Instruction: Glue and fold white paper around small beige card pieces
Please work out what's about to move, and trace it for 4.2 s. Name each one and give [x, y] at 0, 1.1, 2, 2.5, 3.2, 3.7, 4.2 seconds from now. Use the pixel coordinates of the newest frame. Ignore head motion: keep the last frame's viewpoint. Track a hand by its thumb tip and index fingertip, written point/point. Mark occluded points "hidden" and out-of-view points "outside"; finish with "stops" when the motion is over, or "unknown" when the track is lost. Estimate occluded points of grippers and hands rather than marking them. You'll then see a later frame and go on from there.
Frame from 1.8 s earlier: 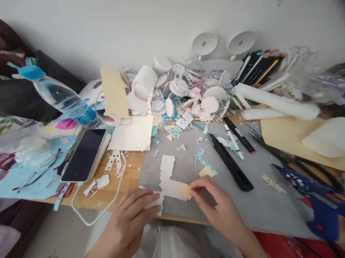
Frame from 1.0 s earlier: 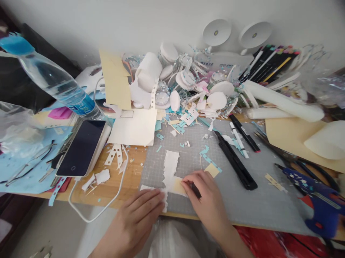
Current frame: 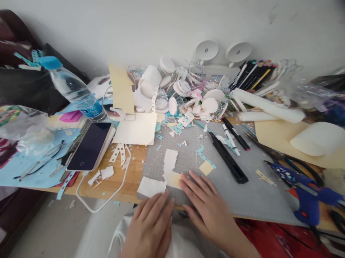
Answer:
small beige card piece: [175, 179] [179, 184] [177, 187] stops
torn white paper strip: [171, 178] [179, 185] [178, 191] stops
jagged white paper strip: [170, 160] [184, 162] [187, 168] stops
black utility knife: [229, 158] [229, 158] [227, 156] [243, 170] [286, 207] [254, 207] [214, 204]
left hand: [163, 217]/[173, 202] [177, 221]/[189, 208] [171, 207]/[178, 190] [173, 200]/[176, 184] [170, 184]/[176, 173] [174, 177]/[187, 162] [170, 181]/[189, 166]
right hand: [186, 205]/[178, 182] [193, 186]/[181, 170] [230, 165]/[236, 162] unknown

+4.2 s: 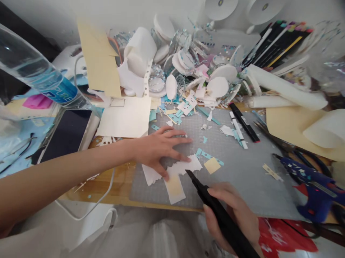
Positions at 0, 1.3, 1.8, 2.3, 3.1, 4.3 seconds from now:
jagged white paper strip: [189, 165] [190, 165] [190, 165] [207, 110] stops
black utility knife: [221, 216] [199, 213] [204, 220] [228, 215] [286, 202] [286, 202]
left hand: [166, 180]/[189, 163] [167, 176]/[191, 161] [167, 178]/[190, 161] [172, 169]/[188, 149] [176, 172]/[174, 173] [175, 170]/[175, 174]
right hand: [206, 203]/[206, 192] [193, 198]/[185, 191] [197, 206]/[191, 197] unknown

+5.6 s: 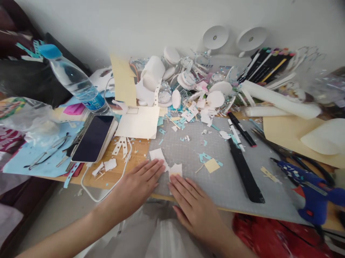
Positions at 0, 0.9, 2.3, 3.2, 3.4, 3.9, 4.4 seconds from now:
small beige card piece: hidden hidden [186, 183] [181, 171] [180, 171] [183, 173] [179, 176]
torn white paper strip: [176, 173] [176, 172] [191, 183] [178, 173] [177, 173] [181, 174] [178, 174]
short white paper scrap: [158, 157] [169, 143] [175, 137] stops
left hand: [157, 182]/[166, 168] [170, 166]/[175, 150] [179, 206]/[186, 195] [173, 199]/[180, 186] [171, 195]/[176, 183] [170, 193]/[175, 181] [167, 192]/[174, 181]
right hand: [176, 203]/[168, 185] [174, 199]/[168, 185] [191, 198]/[188, 177] [191, 186]/[181, 175] [191, 186]/[181, 175] [187, 172]/[186, 170] [182, 171]/[181, 171]

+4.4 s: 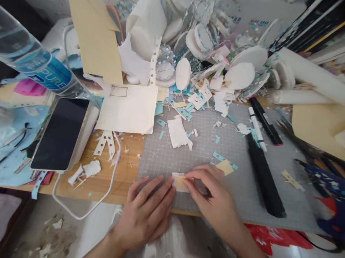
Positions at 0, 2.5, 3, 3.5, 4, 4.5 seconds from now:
small beige card piece: [182, 183] [181, 188] [182, 243] outside outside outside
torn white paper strip: [182, 183] [194, 195] stops
blue hot glue gun: [332, 192] hidden [291, 236] [275, 246] [269, 253] [270, 254]
left hand: [167, 205]/[176, 191] [183, 189]/[181, 192] outside/[179, 237] outside/[194, 222] unknown

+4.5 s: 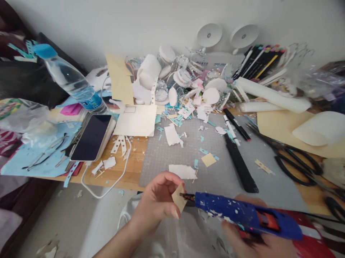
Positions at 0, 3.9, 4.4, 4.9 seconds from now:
small beige card piece: [180, 198] [174, 195] [175, 188] [181, 189]
blue hot glue gun: [244, 216] hidden [306, 181] [304, 178]
left hand: [181, 217]/[181, 186] [174, 212]/[177, 188] [187, 204]/[178, 182] [188, 199]/[188, 173]

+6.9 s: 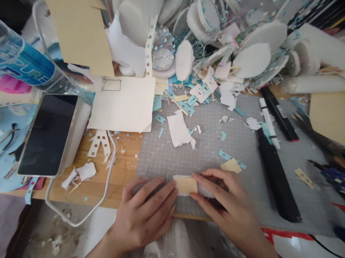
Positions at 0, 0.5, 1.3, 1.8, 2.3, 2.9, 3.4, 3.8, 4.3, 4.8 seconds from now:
small beige card piece: [187, 186] [187, 186] [186, 186] [187, 186] [187, 192] [190, 196] [190, 195] [194, 219] [196, 238] [151, 211]
torn white paper strip: [189, 184] [189, 184] [189, 184] [189, 184] [193, 193] [197, 198] [195, 196] [194, 214] [198, 239] [160, 217]
left hand: [169, 201]/[179, 193] [174, 202]/[181, 190] [173, 200]/[181, 190] [172, 199]/[181, 190] [169, 202]/[181, 194] [174, 191]/[179, 190] [168, 192]/[174, 189] [188, 219]/[188, 204] [202, 252]/[195, 240] [157, 208]/[159, 202]
right hand: [197, 192]/[193, 177] [197, 191]/[194, 175] [200, 192]/[193, 182] [200, 192]/[195, 187] [223, 184]/[217, 177] [254, 209]/[244, 201] [195, 195]/[196, 189] [198, 215]/[201, 219] [202, 244]/[198, 234] [244, 214]/[250, 233]

